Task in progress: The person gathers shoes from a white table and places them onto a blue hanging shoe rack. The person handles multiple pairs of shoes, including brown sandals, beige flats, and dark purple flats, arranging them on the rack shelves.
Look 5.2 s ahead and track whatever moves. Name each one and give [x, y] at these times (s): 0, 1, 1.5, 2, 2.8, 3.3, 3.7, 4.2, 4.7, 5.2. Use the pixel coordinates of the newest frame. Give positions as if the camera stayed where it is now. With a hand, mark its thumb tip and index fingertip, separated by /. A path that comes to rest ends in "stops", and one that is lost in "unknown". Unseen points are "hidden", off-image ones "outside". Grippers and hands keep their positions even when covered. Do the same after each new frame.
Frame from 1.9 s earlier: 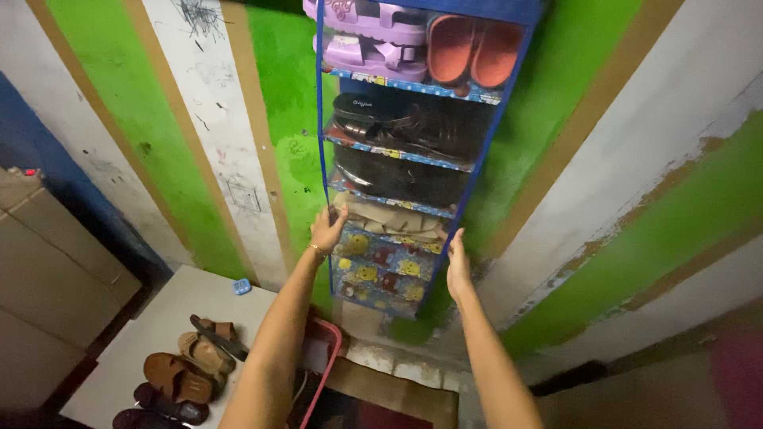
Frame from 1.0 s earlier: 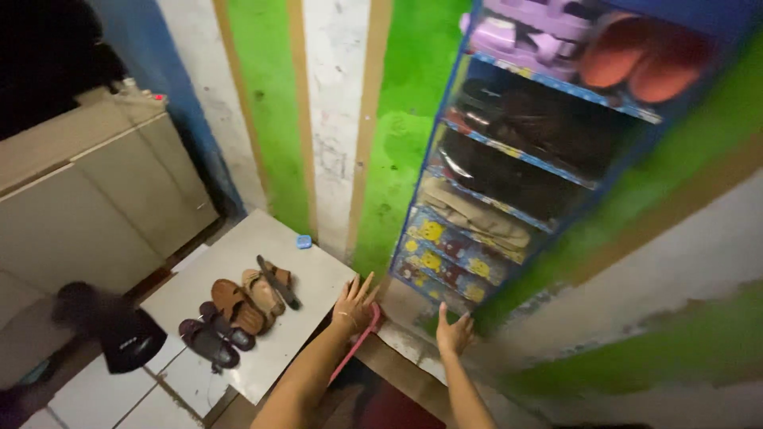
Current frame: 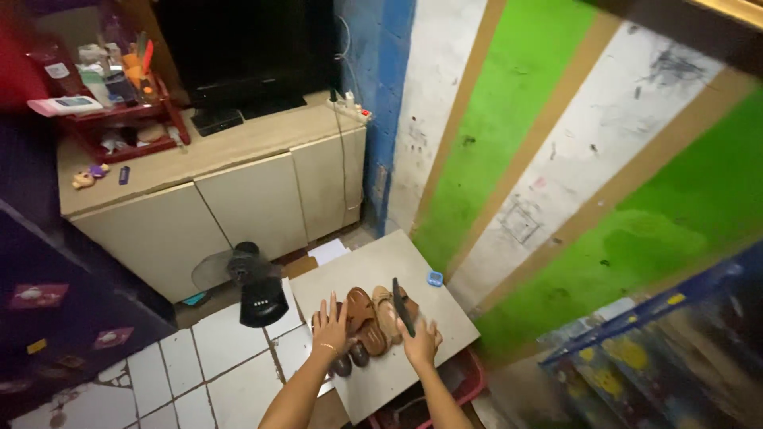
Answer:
brown slide sandal: [365, 319] [365, 319] [363, 313] [373, 307] [471, 337] [597, 408] outside outside [711, 415] [696, 398]
left hand: [359, 340]/[344, 303] [347, 342]/[337, 329] [342, 330]/[334, 323] [354, 315]/[343, 304] [456, 294]/[447, 305] [563, 356]/[551, 365] [633, 361]/[603, 328] [647, 362]/[615, 330] [640, 365]/[607, 329] [639, 366]/[608, 329]

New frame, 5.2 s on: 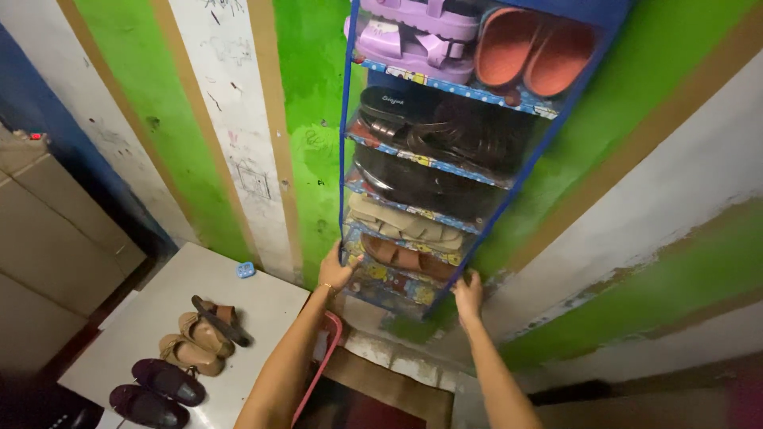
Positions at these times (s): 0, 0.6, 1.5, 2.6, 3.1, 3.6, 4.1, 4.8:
brown slide sandal: [222, 321] [222, 321] [222, 321] [230, 319] [232, 322] [226, 319] [248, 319] [363, 316]
left hand: [363, 257]/[342, 240] [361, 266]/[339, 242] [245, 346]/[230, 315] [192, 350]/[173, 337] [201, 362]/[181, 349] [216, 350]/[195, 335] [192, 324]/[197, 324] [334, 315]/[307, 303]
right hand: [460, 276]/[466, 269] [458, 282]/[461, 273] [312, 326]/[321, 339] [213, 317]/[226, 326] [216, 317]/[220, 322] [193, 315]/[205, 320] [263, 294]/[277, 290] [387, 319]/[408, 323]

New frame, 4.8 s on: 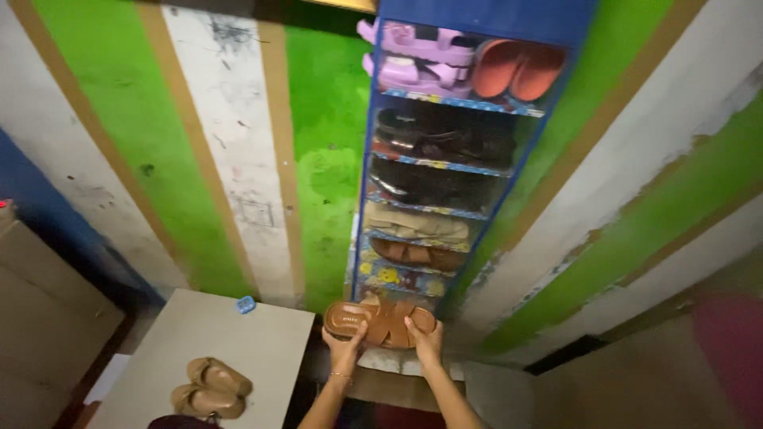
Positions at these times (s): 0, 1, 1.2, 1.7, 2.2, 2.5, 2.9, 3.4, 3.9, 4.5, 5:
brown slide sandal: [379, 323] [325, 296] [305, 270] [315, 227] [334, 220] [340, 226] [350, 232] [351, 235] [385, 256] [394, 252] [394, 252]
left hand: [363, 324]/[330, 320] [316, 299]/[261, 318] [301, 274]/[244, 297] [314, 229]/[258, 240] [339, 220]/[287, 214] [356, 232]/[311, 229] [336, 229]/[324, 233] [346, 227]/[342, 230] [350, 247]/[344, 231] [346, 235]/[348, 235] [351, 246]/[349, 239]
right hand: [407, 318]/[424, 319] [466, 270]/[469, 270] [448, 268]/[465, 265] [454, 265]/[458, 273] [455, 267]/[455, 274] [454, 270]/[453, 278] [452, 270]/[453, 280] [453, 268]/[454, 282] [453, 271]/[453, 278] [447, 268]/[472, 266] [444, 261]/[467, 269]

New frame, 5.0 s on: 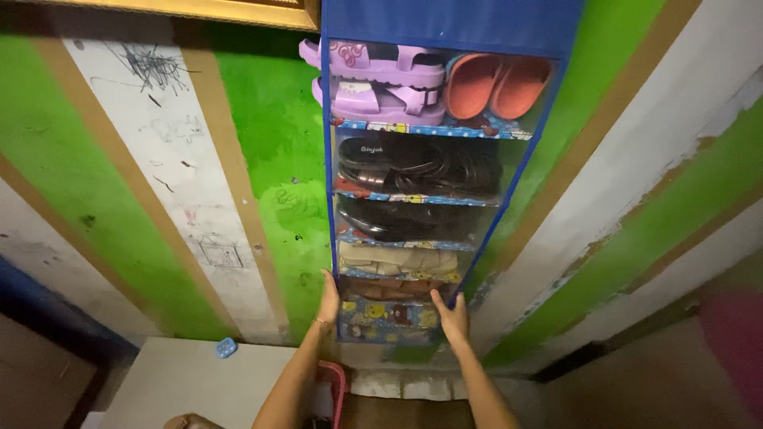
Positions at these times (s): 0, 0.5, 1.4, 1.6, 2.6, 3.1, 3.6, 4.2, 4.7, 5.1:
beige ballet flat: outside outside outside outside outside outside outside outside outside [308, 396]
left hand: [329, 278]/[327, 270] [351, 276]/[342, 275] [351, 402]/[324, 365] [313, 418]/[283, 385] outside outside outside outside [155, 413]/[159, 421] [268, 379]/[263, 380]
right hand: [431, 289]/[459, 292] [431, 288]/[456, 292] [373, 365]/[406, 350] [342, 373]/[374, 354] outside outside outside outside outside [351, 398]/[362, 376]

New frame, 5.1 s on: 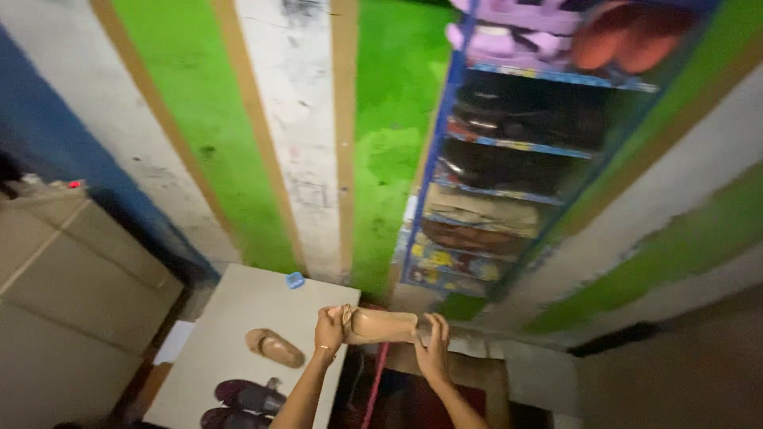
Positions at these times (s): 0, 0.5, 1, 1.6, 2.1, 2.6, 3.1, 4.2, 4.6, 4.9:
beige ballet flat: [378, 325] [490, 319] [541, 316] [554, 276] [502, 267] [475, 271] [466, 263] stops
left hand: [340, 309]/[334, 310] [445, 298]/[442, 297] [459, 298]/[458, 312] [443, 268]/[417, 256] [446, 274]/[421, 254] [447, 277]/[424, 257] [446, 280]/[420, 259] [437, 306]/[410, 292] [404, 327]/[380, 324] [349, 348]/[329, 350]
right hand: [414, 332]/[424, 316] [521, 329]/[516, 315] [570, 328]/[558, 320] [573, 288]/[572, 282] [530, 266]/[526, 267] [514, 277]/[513, 275] [503, 288]/[507, 282] [514, 281]/[508, 286] [450, 304]/[454, 311] [393, 314]/[392, 316]

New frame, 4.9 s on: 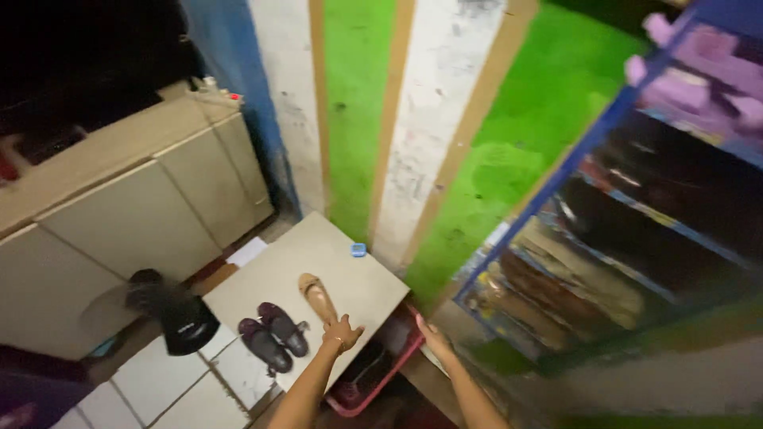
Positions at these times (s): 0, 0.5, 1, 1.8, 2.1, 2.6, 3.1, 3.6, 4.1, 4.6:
beige ballet flat: [318, 299] [318, 299] [318, 299] [316, 296] [316, 295] [317, 290] [329, 292] [407, 349] [474, 355] [422, 283]
left hand: [365, 326]/[348, 317] [297, 306]/[284, 298] [289, 311]/[288, 311] [300, 316]/[293, 313] [300, 319]/[290, 326] [312, 308]/[314, 315] [318, 306]/[320, 306] [393, 334]/[387, 346] [450, 332]/[445, 319] [392, 274]/[384, 269]
right hand: [417, 316]/[416, 319] [333, 298]/[344, 295] [323, 307]/[326, 306] [320, 333]/[327, 323] [334, 322]/[322, 315] [316, 318]/[313, 310] [326, 318]/[326, 314] [453, 326]/[451, 332] [527, 357]/[516, 371] [550, 336]/[573, 343]

